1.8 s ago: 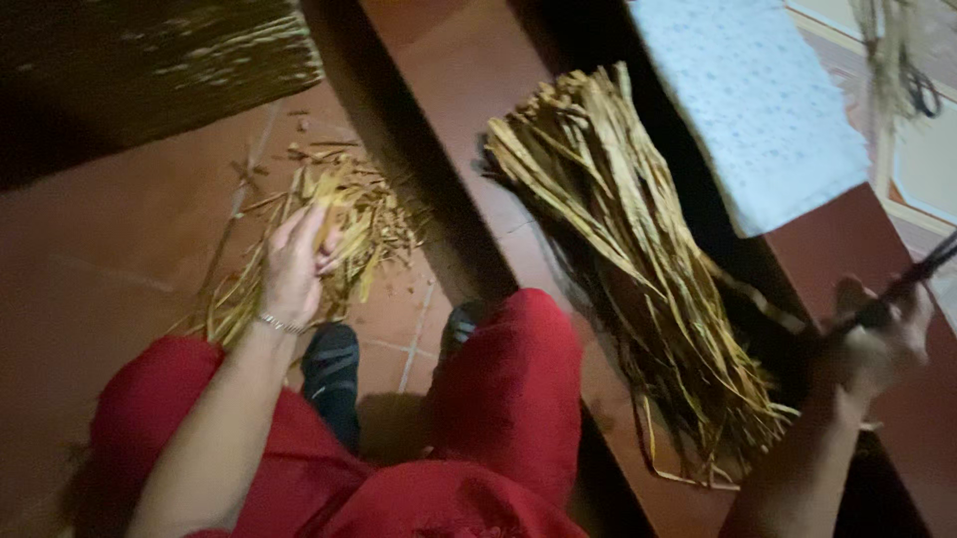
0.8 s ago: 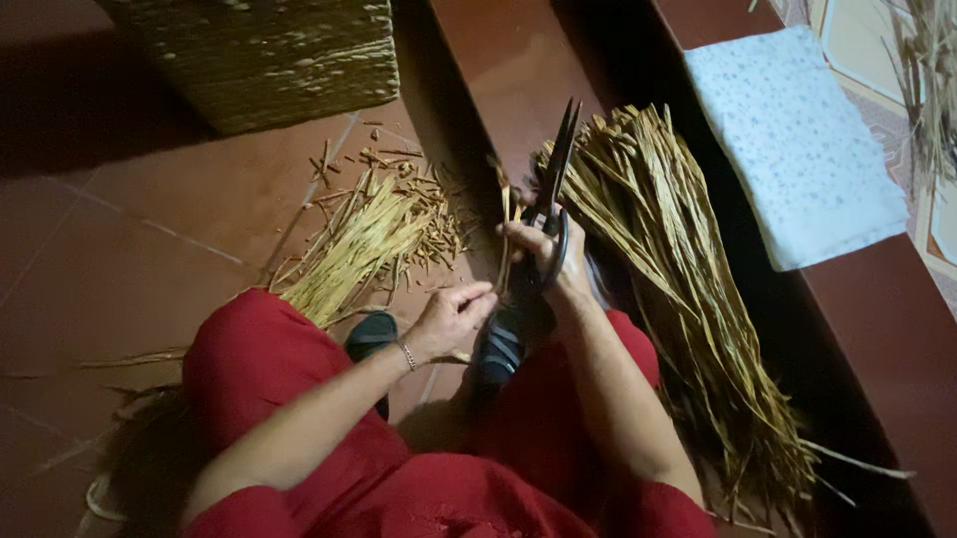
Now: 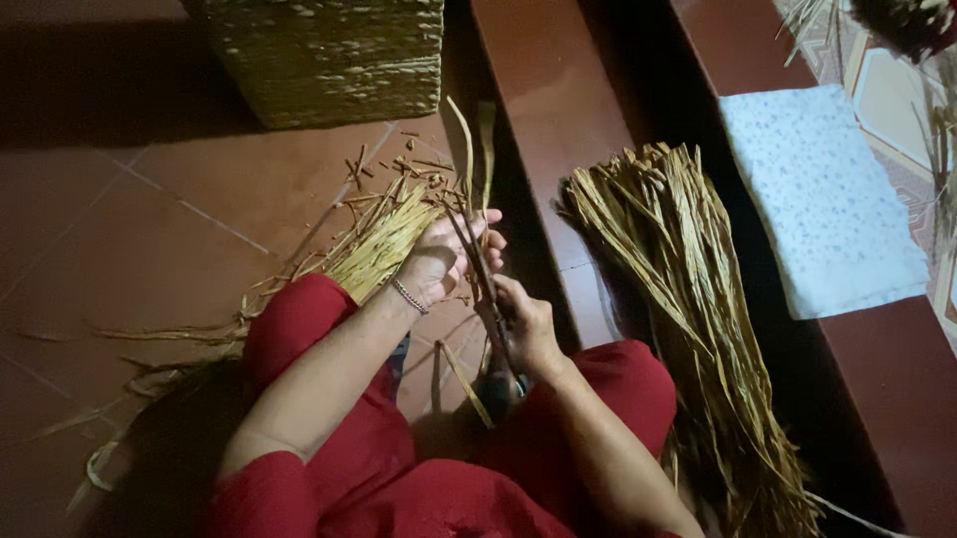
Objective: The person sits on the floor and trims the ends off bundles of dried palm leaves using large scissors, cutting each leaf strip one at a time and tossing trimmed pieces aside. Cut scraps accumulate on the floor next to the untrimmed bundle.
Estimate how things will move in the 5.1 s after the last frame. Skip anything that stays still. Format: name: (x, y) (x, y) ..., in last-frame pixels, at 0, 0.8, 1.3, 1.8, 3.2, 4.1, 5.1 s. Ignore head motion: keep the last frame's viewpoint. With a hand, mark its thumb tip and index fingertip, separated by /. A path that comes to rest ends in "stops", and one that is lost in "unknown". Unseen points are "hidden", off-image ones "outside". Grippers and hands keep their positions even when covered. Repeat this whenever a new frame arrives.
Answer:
large black scissors: (484, 287) (521, 261) (540, 248) (544, 248) (601, 237) (956, 479) hidden
thin bunch of dried leaf strips: (473, 224) (455, 207) (461, 213) (474, 225) (511, 264) (683, 306) (697, 274)
left hand: (481, 221)/(496, 221) (469, 216)/(462, 233) (460, 210)/(474, 223) (475, 229)/(478, 227) (507, 280)/(506, 265) (517, 217)/(525, 222) (678, 259)/(712, 240)
right hand: (481, 307)/(489, 276) (528, 271)/(504, 261) (542, 272)/(528, 261) (543, 271)/(540, 255) (550, 245)/(563, 241) outside outside

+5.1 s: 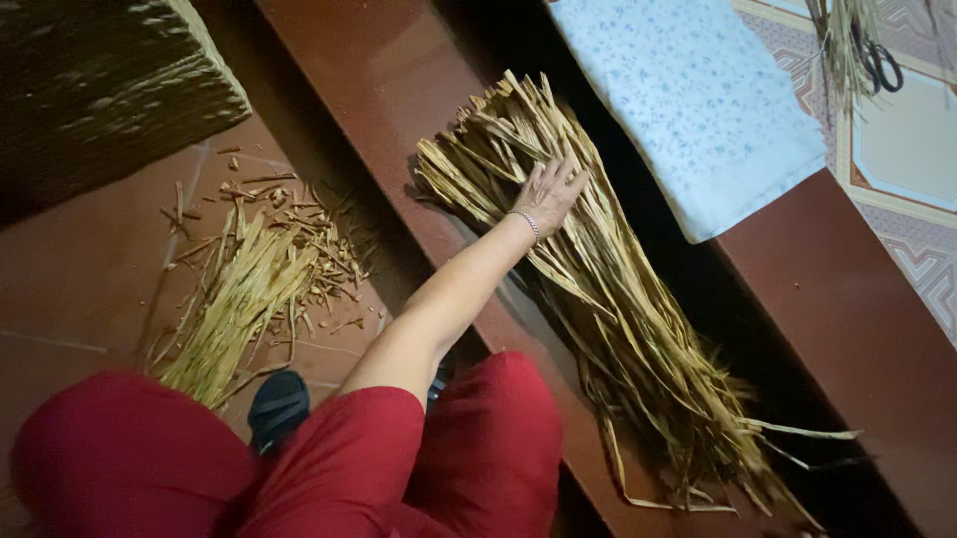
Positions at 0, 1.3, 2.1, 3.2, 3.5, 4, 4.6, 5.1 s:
large black scissors: hidden (428, 227) (420, 224) (324, 232) (305, 230) (326, 217) (297, 253) (270, 274)
thin bunch of dried leaf strips: hidden hidden (238, 325) (228, 243) (286, 263) (284, 259) (213, 257) (225, 255)
left hand: (561, 198)/(587, 167) (217, 315)/(208, 311) (252, 328)/(242, 319) (223, 247)/(231, 247) (296, 295)/(304, 283) (284, 280)/(282, 274) (214, 226)/(232, 216) (238, 223)/(241, 216)
right hand: (911, 517)/(896, 494) (427, 226)/(404, 224) (423, 229)/(397, 226) (287, 243)/(301, 221) (265, 253)/(277, 232) (289, 261)/(308, 210) (258, 299)/(275, 278) (238, 331)/(250, 294)

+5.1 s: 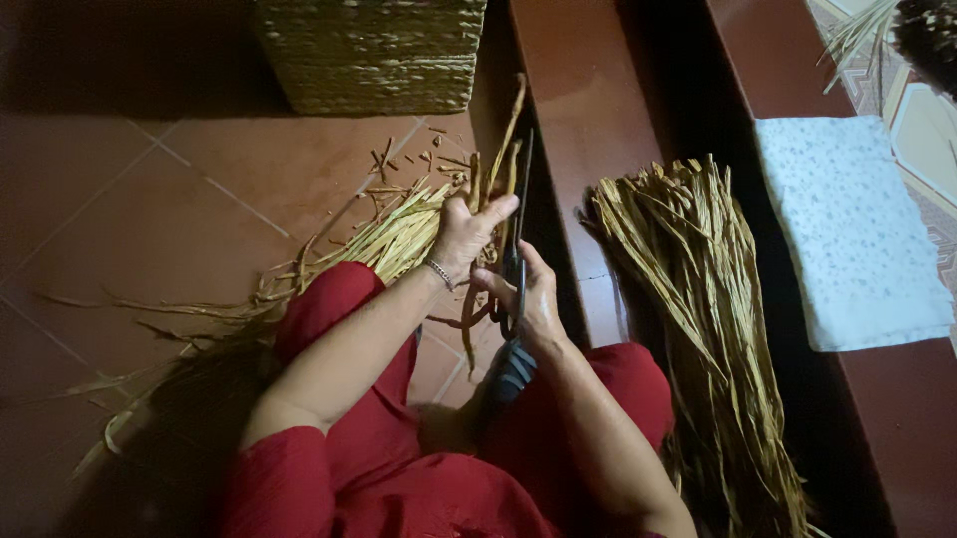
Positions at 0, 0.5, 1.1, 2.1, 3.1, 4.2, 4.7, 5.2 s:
large black scissors: (519, 242) (544, 251) (539, 253) (590, 240) (580, 241) (595, 252) (625, 259) (630, 256)
thin bunch of dried leaf strips: (484, 217) (478, 221) (476, 228) (506, 258) (493, 268) (517, 271) (531, 269) (543, 258)
left hand: (512, 199)/(506, 194) (496, 193)/(492, 195) (501, 210)/(497, 206) (519, 249)/(520, 250) (508, 263)/(511, 268) (537, 252)/(539, 250) (524, 259)/(525, 258) (528, 271)/(527, 267)
right hand: (481, 272)/(492, 250) (554, 253)/(520, 277) (553, 260)/(517, 282) (588, 245)/(558, 241) (595, 268)/(558, 244) (556, 258)/(570, 236) (576, 255)/(607, 233) (596, 247)/(611, 233)

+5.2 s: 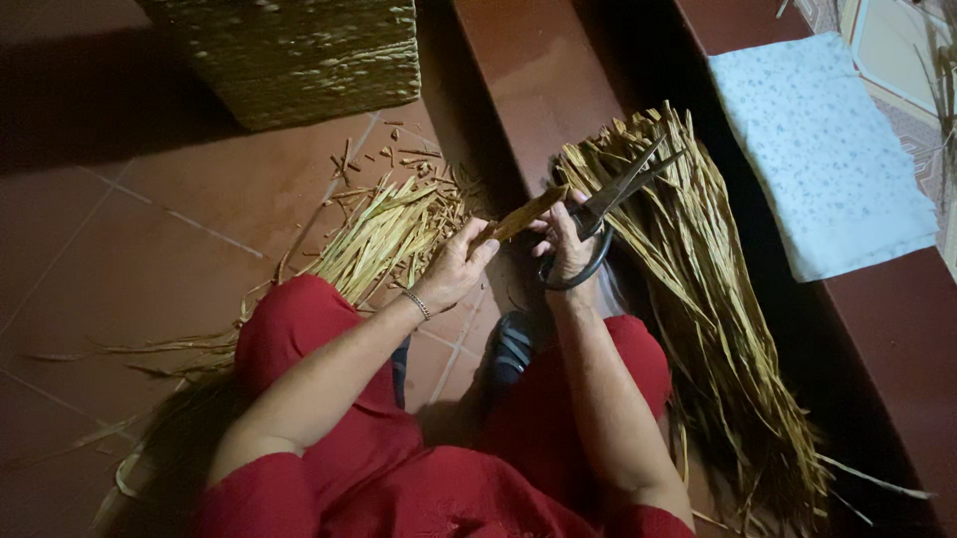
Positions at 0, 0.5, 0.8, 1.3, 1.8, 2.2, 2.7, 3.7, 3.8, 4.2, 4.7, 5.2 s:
large black scissors: (595, 211) (602, 210) (584, 208) (562, 206) (549, 210) (522, 219) (497, 229) (547, 208) (548, 210) (559, 207) (574, 215) (539, 272)
thin bunch of dried leaf strips: (508, 227) (511, 236) (504, 257) (486, 253) (480, 256) (458, 238) (454, 232) (476, 247) (477, 249) (489, 261) (491, 245) (418, 238)
left hand: (495, 243)/(493, 239) (490, 238)/(495, 246) (481, 217)/(474, 223) (490, 227)/(499, 220) (503, 232)/(503, 227) (472, 193)/(466, 185) (464, 195)/(464, 176) (493, 230)/(503, 205) (494, 233)/(505, 211) (499, 240)/(510, 216) (450, 228)/(495, 246) (362, 170)/(380, 171)
right hand: (559, 207)/(574, 191) (553, 216)/(586, 189) (536, 226)/(567, 195) (512, 225)/(542, 198) (504, 230)/(528, 200) (493, 239)/(499, 237) (497, 242)/(489, 224) (500, 228)/(518, 210) (501, 229)/(521, 208) (517, 224)/(542, 204) (533, 237)/(552, 201) (515, 326)/(515, 293)

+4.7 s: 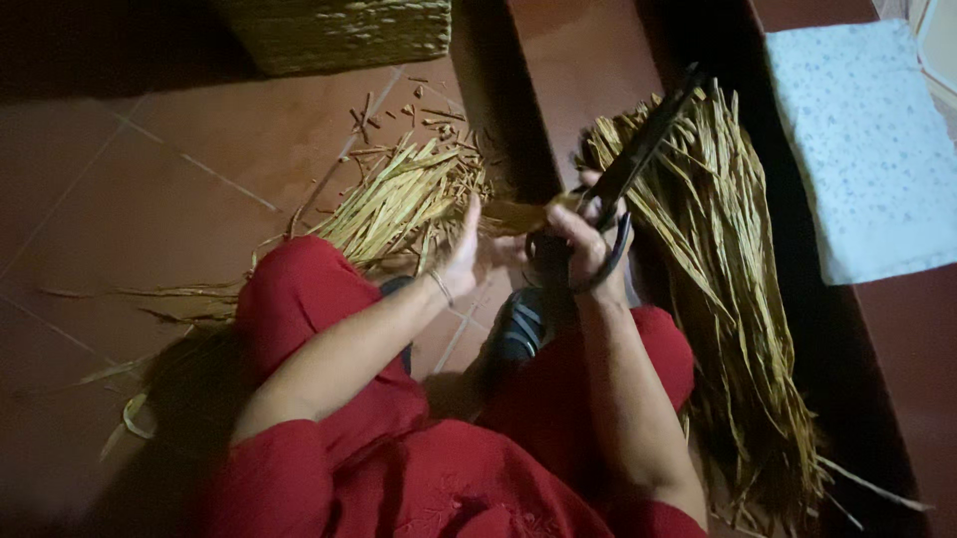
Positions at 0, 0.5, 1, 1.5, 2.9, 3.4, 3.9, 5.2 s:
large black scissors: (606, 194) (560, 252) (543, 286) (524, 293) (557, 206) (578, 199) (597, 202) (608, 201)
thin bunch of dried leaf strips: (511, 218) (435, 205) (406, 211) (404, 198) (454, 150) (453, 162) (448, 161) (446, 168)
left hand: (470, 197)/(515, 220) (381, 127)/(400, 130) (342, 95)/(350, 111) (400, 77)/(397, 81) (469, 131)/(481, 126) (459, 161)/(474, 153) (452, 161)/(466, 159) (435, 145)/(466, 156)
right hand: (559, 213)/(583, 177) (530, 305)/(532, 272) (562, 307)/(536, 297) (515, 322)/(513, 284) (588, 220)/(526, 218) (618, 213)/(548, 198) (619, 215)/(563, 207) (591, 198)/(572, 218)

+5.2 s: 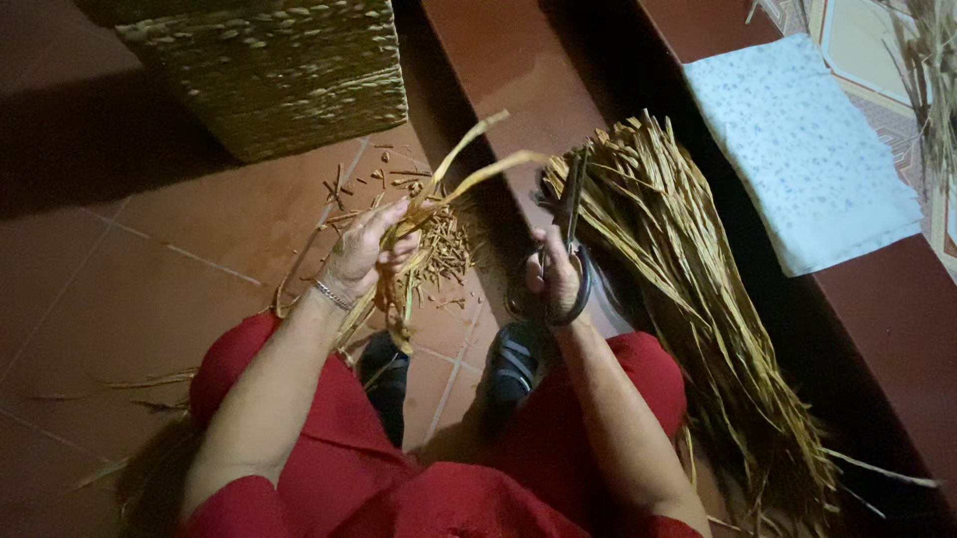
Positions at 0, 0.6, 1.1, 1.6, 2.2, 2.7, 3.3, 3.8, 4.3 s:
large black scissors: (567, 232) (532, 223) (534, 230) (584, 219) (603, 223) (677, 185) outside (893, 441) (850, 511)
thin bunch of dried leaf strips: (411, 224) (482, 235) (480, 259) (485, 263) (518, 248) (549, 197) (829, 212) (764, 344) (767, 403)
left hand: (397, 206)/(428, 211) (462, 235)/(486, 216) (460, 233)/(505, 227) (371, 351)/(365, 342) (268, 364)/(263, 339) (418, 355)/(422, 321) (473, 354)/(475, 340) (474, 355)/(474, 344) (416, 338)/(415, 328)
right hand: (550, 231)/(538, 251) (489, 247)/(512, 217) (487, 244)/(492, 240) (527, 236)/(548, 222) (557, 225)/(590, 189) (649, 158)/(663, 146) outside (858, 406)/(884, 413) (841, 488)/(838, 484)

